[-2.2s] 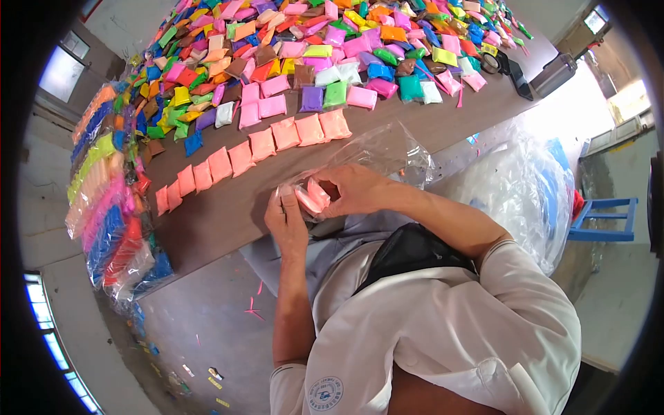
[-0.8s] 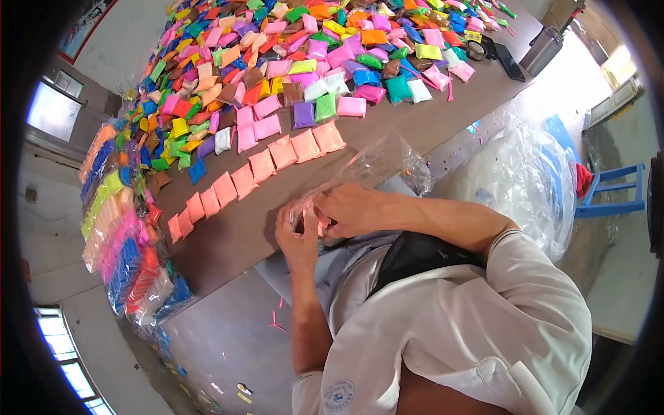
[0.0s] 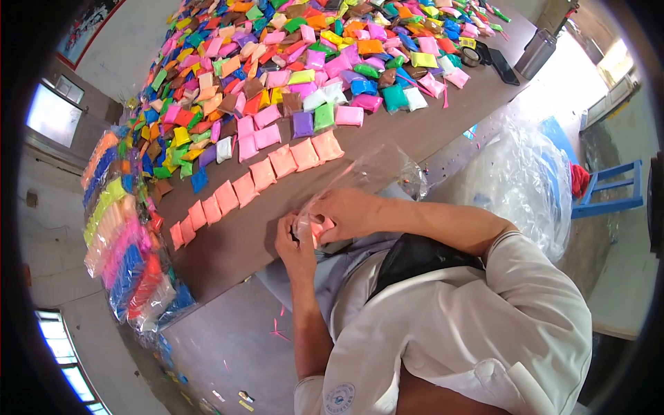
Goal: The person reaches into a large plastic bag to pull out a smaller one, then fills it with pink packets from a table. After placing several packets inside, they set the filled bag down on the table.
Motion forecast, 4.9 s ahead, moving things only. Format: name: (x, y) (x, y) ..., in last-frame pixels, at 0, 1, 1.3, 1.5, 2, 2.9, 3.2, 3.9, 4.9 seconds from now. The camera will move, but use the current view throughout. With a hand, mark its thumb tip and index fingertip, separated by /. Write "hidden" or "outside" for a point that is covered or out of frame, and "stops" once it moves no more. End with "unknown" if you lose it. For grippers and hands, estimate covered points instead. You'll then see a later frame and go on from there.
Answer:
clear plastic bag: (365, 182) (357, 201) (356, 197) (356, 199) (355, 201) (336, 185) (327, 172) stops
pair of salmon-pink packets: (321, 227) (318, 229) (319, 228) (318, 228) (317, 228) (312, 221) (301, 207) stops
pair of salmon-pink packets: (315, 151) (313, 154) (315, 152) (308, 151) (303, 157) (334, 186) (322, 182) (321, 195) (318, 196)
left hand: (305, 220)/(300, 217) (301, 222)/(298, 216) (299, 221)/(298, 217) (299, 222)/(298, 216) (296, 222)/(297, 215) (285, 210)/(294, 213) (273, 200)/(284, 209) (281, 206)/(285, 202) (283, 207)/(287, 202)
right hand: (323, 239)/(316, 219) (337, 162)/(324, 143) (337, 157)/(325, 138) (318, 158)/(304, 136) (316, 171)/(297, 146) (333, 191)/(343, 177) (320, 184)/(329, 176) (317, 185)/(334, 179) (319, 178)/(333, 177)

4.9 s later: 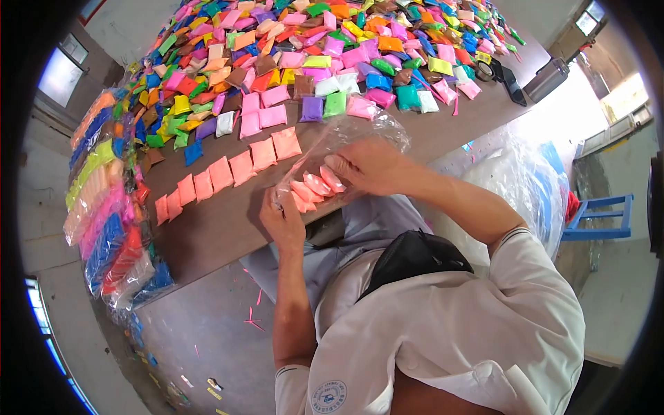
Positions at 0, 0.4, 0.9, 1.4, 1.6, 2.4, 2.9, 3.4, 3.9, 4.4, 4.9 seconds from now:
clear plastic bag: (334, 161) (336, 170) (331, 171) (323, 177) (332, 168) (335, 161) stops
pair of salmon-pink packets: (275, 149) (275, 149) (265, 150) (256, 160) (244, 122) (345, 170) (348, 164) (344, 164) (341, 160) (340, 161) (337, 165)
right hand: (330, 164)/(342, 166) (283, 140)/(278, 122) (284, 147)/(271, 127) (272, 168)/(249, 147) (260, 138)/(249, 111) (342, 171)/(356, 160) (351, 162)/(354, 150) (350, 184)/(340, 151) (348, 182)/(343, 153) (354, 178)/(337, 142) (356, 186)/(324, 156)

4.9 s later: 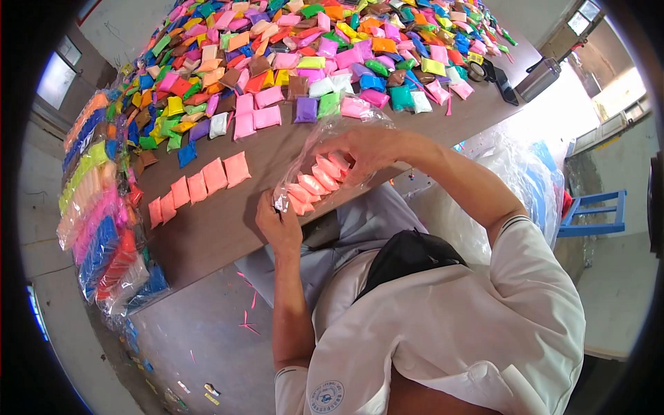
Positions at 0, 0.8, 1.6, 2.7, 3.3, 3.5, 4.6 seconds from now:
clear plastic bag: (326, 162) (329, 162) (322, 175) (306, 190) (324, 174) (326, 170) (321, 170)
pair of salmon-pink packets: (225, 173) (225, 173) (225, 173) (215, 180) (239, 132) (352, 132) (353, 156)
right hand: (352, 186)/(320, 156) (350, 179)/(326, 153) (247, 154)/(242, 142) (226, 190)/(207, 167) (249, 149)/(247, 135) (355, 148)/(349, 135) (359, 129)/(367, 129)

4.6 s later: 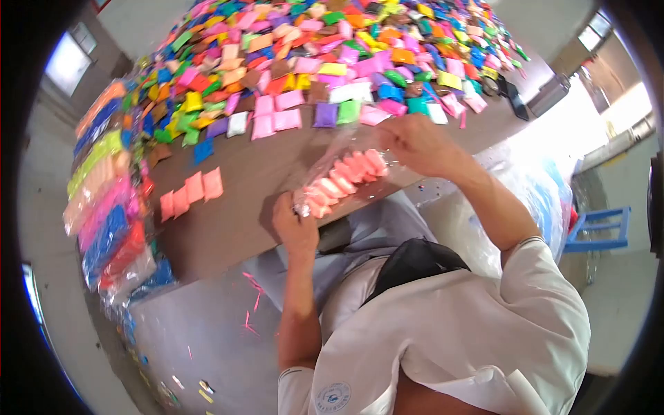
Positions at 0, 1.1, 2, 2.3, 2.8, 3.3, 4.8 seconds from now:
clear plastic bag: (340, 174) (317, 209) (328, 188) (323, 195) (343, 175) (348, 171) (358, 168)
pair of salmon-pink packets: (203, 186) (186, 191) (234, 167) (231, 172) (241, 121) (400, 144) (398, 153)
right hand: (381, 137)/(388, 137) (188, 194)/(179, 177) (233, 177)/(230, 148) (240, 187)/(238, 156) (243, 143)/(255, 111) (394, 154)/(405, 143) (409, 165)/(404, 152)

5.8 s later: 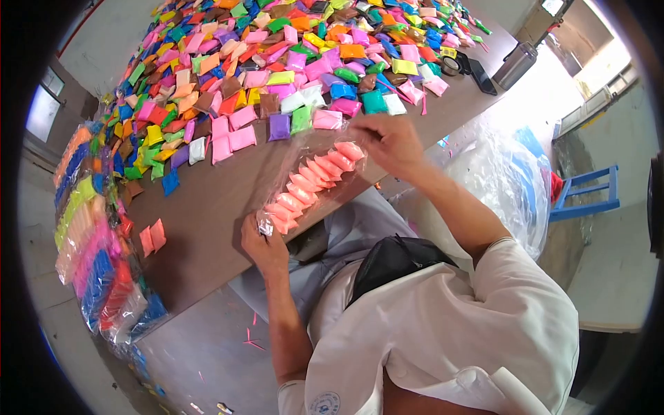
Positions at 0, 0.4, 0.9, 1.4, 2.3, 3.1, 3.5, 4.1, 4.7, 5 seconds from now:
clear plastic bag: (311, 182) (291, 198) (316, 168) (312, 175) (303, 183) (304, 183) (302, 183) (307, 176) (285, 217) (303, 175)
pair of salmon-pink packets: (279, 217) (280, 217) (298, 191) (281, 209) (279, 217) (280, 217) (279, 217) (280, 217) (283, 221) (283, 208)
pair of salmon-pink packets: (297, 198) (294, 199) (309, 179) (300, 195) (295, 199) (296, 198) (295, 198) (295, 197) (296, 193) (296, 191)
pair of salmon-pink packets: (309, 181) (304, 185) (322, 170) (313, 179) (306, 182) stops
pair of salmon-pink packets: (323, 170) (317, 179) (334, 163) (327, 168) (316, 171) stops
pair of salmon-pink packets: (344, 156) (344, 156) (344, 156) (344, 157) hidden hidden hidden (338, 153) (332, 154) (328, 155)
salmon-pink packet: (158, 236) (158, 236) (150, 239) (190, 217) (326, 156) (331, 157) (329, 157) (353, 140) (345, 141) (340, 142)
left hand: (267, 216)/(263, 213) (264, 213)/(264, 215) (286, 224)/(276, 213) (280, 228)/(272, 223) (268, 216)/(261, 212) (266, 214)/(262, 213) (267, 216)/(262, 214) (267, 214)/(263, 213) (269, 217)/(264, 213) (277, 224)/(265, 211)
right hand: (353, 135)/(352, 128) (239, 168)/(232, 161) (162, 249)/(158, 241) (178, 285)/(179, 278) (322, 164)/(325, 145) (329, 155)/(330, 147) (338, 152)/(340, 148) (332, 111)/(335, 108) (172, 241)/(174, 229) (152, 256)/(143, 245)

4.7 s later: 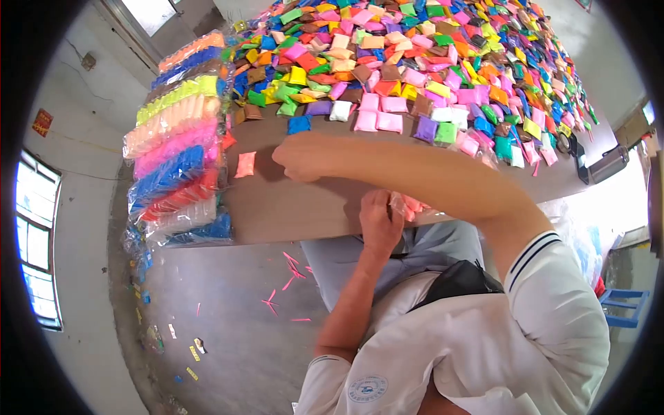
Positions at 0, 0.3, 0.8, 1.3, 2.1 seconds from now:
clear plastic bag: (412, 206) (447, 179) (446, 184) (441, 180) (444, 185)
pair of salmon-pink packets: (408, 209) (416, 198) (407, 206) stops
salmon-pink packet: (246, 164) (240, 172) (316, 174) (453, 183) (450, 157)
right hand: (292, 175)/(297, 166) (247, 180)/(242, 166) (249, 207)/(250, 201) (466, 184)/(464, 183) (468, 152)/(472, 157)

